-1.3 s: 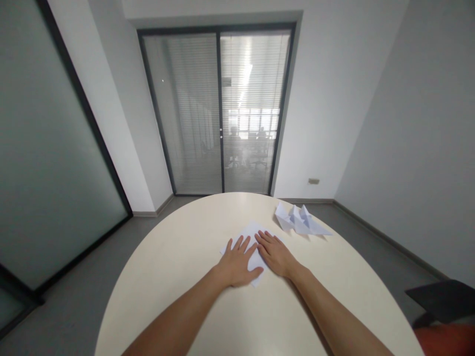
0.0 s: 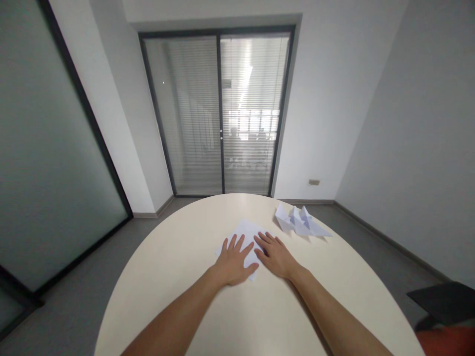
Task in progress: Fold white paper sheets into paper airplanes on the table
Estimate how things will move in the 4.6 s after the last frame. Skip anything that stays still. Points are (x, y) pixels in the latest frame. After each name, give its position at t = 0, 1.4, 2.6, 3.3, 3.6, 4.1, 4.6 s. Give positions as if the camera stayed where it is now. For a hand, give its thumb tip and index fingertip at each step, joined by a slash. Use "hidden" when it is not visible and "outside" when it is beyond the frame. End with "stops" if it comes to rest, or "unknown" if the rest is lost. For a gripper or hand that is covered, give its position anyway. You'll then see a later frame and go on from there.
white paper sheet: hidden (249, 248) (251, 251) (258, 261) (247, 248) (245, 241) (246, 239)

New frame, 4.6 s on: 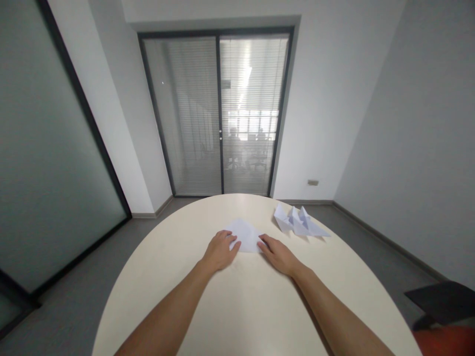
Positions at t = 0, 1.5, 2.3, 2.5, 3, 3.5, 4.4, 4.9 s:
left hand: (239, 241)/(238, 238) (241, 249)/(245, 239) (246, 258)/(258, 249) (247, 258)/(256, 249) (247, 256)/(250, 243) (252, 265)/(252, 246) stops
right hand: (259, 243)/(256, 243) (248, 256)/(246, 240) (260, 245)/(256, 236) (261, 244)/(256, 235) (255, 247)/(251, 238) (257, 245)/(259, 234) (256, 247)/(253, 237) (253, 257)/(254, 239)

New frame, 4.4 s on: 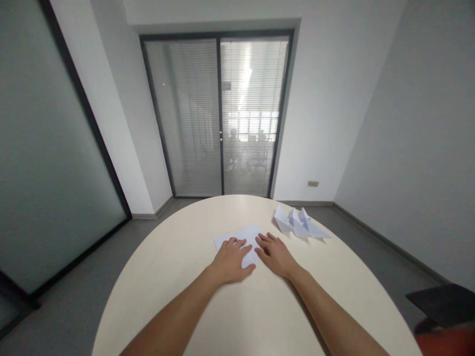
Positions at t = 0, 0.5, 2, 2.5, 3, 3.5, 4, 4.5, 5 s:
left hand: (254, 266)/(253, 248) (254, 266)/(252, 245) (253, 276)/(258, 257) (250, 261)/(248, 246) (249, 257)/(247, 244) (257, 286)/(255, 247) (252, 257)/(254, 249) (247, 248)/(248, 241) (238, 244)/(238, 237)
right hand: (257, 250)/(254, 239) (254, 260)/(255, 242) (263, 244)/(258, 243) (257, 255)/(250, 260) (256, 253)/(251, 259) (260, 247)/(257, 251) (257, 250)/(250, 250) (256, 251)/(253, 253) (258, 248)/(258, 253)

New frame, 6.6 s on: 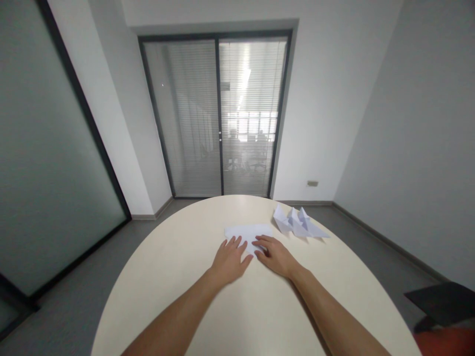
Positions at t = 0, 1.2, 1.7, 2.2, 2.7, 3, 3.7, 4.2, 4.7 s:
left hand: (251, 255)/(248, 243) (236, 245)/(236, 240) (247, 255)/(248, 248) (250, 258)/(249, 250) (243, 251)/(238, 238) (246, 254)/(239, 238) (245, 251)/(243, 237) (246, 249)/(244, 236) (250, 251)/(245, 236)
right hand: (258, 252)/(252, 243) (256, 258)/(251, 259) (255, 256)/(252, 244) (258, 255)/(254, 250) (260, 256)/(254, 255) (260, 254)/(254, 254) (257, 249)/(252, 249) stops

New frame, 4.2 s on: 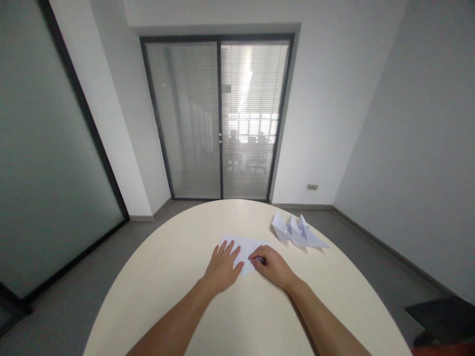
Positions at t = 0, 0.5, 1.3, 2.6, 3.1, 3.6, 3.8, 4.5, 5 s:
left hand: (242, 263)/(240, 248) (245, 266)/(241, 248) (244, 276)/(243, 262) (243, 270)/(243, 263) (244, 267)/(246, 263) (245, 268)/(248, 262) (243, 267)/(244, 264) (243, 266)/(246, 254) (242, 266)/(243, 252)
right hand: (254, 261)/(249, 260) (254, 260)/(249, 259) (257, 258)/(255, 246) (257, 261)/(249, 248) (258, 259)/(247, 256) (258, 259)/(248, 256) (256, 259)/(249, 256) (248, 265)/(244, 260) (246, 269)/(245, 251)

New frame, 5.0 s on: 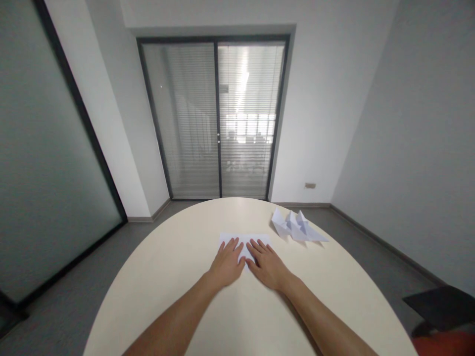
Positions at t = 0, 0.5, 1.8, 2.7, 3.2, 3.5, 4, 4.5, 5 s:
white paper sheet: (245, 249) (243, 247) (245, 249) (247, 259) (248, 256) (246, 252) (246, 250) (246, 248) (244, 239)
left hand: (243, 257)/(244, 244) (243, 255)/(244, 243) (244, 259)/(235, 240) (248, 265)/(249, 247) (247, 260)/(244, 244) (242, 256)/(243, 243) (245, 255)/(243, 247) (241, 257)/(247, 253) (230, 240)/(232, 241)
right hand: (248, 260)/(246, 243) (247, 258)/(245, 242) (248, 259)/(256, 240) (252, 255)/(251, 242) (253, 254)/(253, 238) (246, 267)/(248, 243) (248, 266)/(245, 246) (251, 253)/(249, 246) (261, 243)/(260, 237)

